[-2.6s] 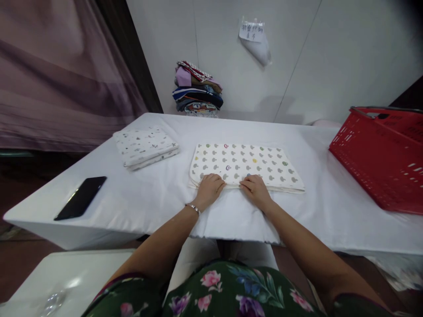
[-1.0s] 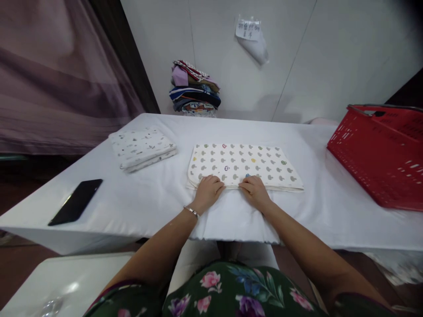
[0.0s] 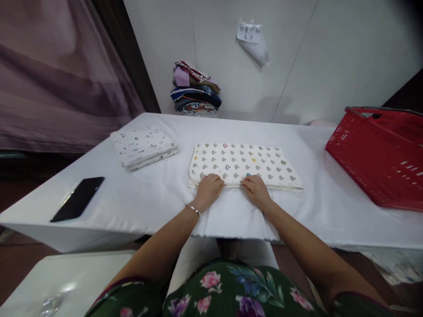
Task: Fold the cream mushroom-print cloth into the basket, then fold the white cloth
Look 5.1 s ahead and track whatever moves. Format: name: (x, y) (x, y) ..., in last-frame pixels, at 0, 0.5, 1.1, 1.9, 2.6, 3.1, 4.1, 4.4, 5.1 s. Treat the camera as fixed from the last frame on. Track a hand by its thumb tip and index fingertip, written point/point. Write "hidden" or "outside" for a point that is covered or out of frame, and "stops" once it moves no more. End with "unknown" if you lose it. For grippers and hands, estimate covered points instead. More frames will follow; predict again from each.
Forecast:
left hand: (224, 185)/(224, 186) (225, 187)/(225, 184) (225, 185)/(224, 184) (223, 186)/(224, 185) (213, 183)/(218, 174) (205, 184)/(208, 177) (213, 175)/(212, 168) (213, 175)/(212, 168) (201, 171)/(197, 164)
right hand: (243, 185)/(238, 184) (243, 184)/(239, 184) (242, 185)/(238, 183) (240, 186)/(239, 184) (240, 185)/(239, 184) (240, 184)/(238, 185) (293, 180)/(300, 189) (297, 177)/(299, 181) (295, 183)/(299, 189)

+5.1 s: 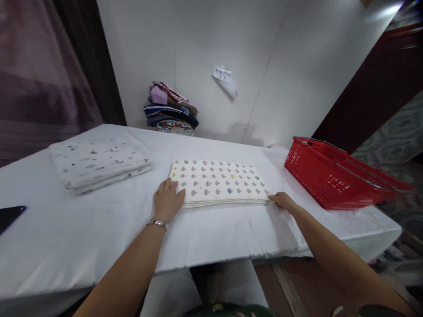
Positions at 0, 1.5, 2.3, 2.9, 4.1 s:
left hand: (182, 190)/(177, 183) (176, 191)/(174, 184) (176, 193)/(177, 185) (182, 187)/(177, 178) (171, 199)/(176, 196)
right hand: (269, 197)/(274, 202) (250, 165)/(251, 166) (247, 176)/(248, 171) (247, 181)/(247, 176) (247, 180)/(248, 177)

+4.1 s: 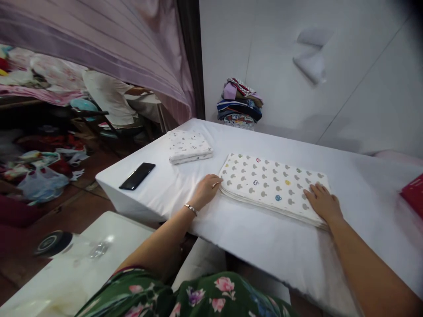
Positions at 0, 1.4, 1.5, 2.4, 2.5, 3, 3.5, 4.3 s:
left hand: (219, 184)/(224, 182) (221, 190)/(224, 192) (221, 191)/(224, 192) (239, 176)/(240, 175) (243, 177)/(242, 169) (244, 173)/(238, 167) (244, 167)/(239, 160) (243, 167)/(238, 160)
right hand: (307, 191)/(309, 187) (307, 191)/(310, 187) (307, 191)/(310, 187) (307, 190)/(309, 185) (306, 191)/(309, 185) (306, 190)/(309, 185) (298, 182)/(301, 177) (294, 171)/(300, 168)

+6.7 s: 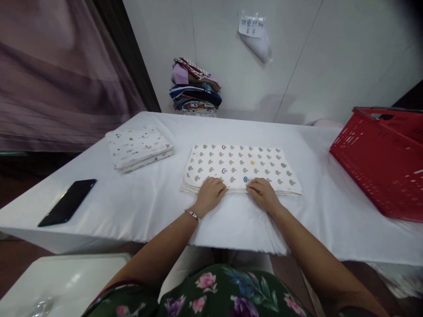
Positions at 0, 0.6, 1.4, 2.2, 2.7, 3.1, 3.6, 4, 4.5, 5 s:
left hand: (227, 189)/(227, 191) (227, 188)/(226, 191) (227, 187)/(226, 190) (227, 189)/(226, 190) (229, 194)/(227, 191) (227, 191)/(227, 191) (227, 192)/(228, 190) (225, 190)/(227, 190) (221, 189)/(226, 190) (215, 189)/(219, 188)

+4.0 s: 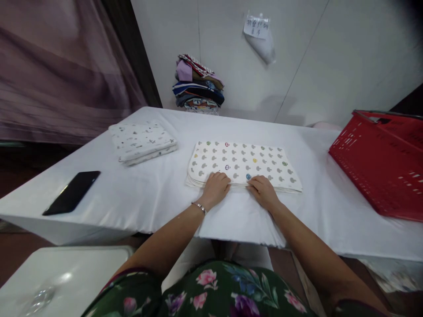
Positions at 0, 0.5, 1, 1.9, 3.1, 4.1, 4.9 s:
left hand: (229, 185)/(230, 185) (225, 184)/(229, 185) (219, 184)/(222, 183) (205, 184)/(211, 176) (222, 183)/(221, 175) (229, 184)/(231, 182) (229, 186)/(229, 183)
right hand: (249, 186)/(246, 184) (248, 187)/(245, 186) (248, 188)/(245, 186) (248, 188)/(244, 186) (247, 185)/(244, 184) (293, 185)/(296, 189) (298, 183)/(297, 183)

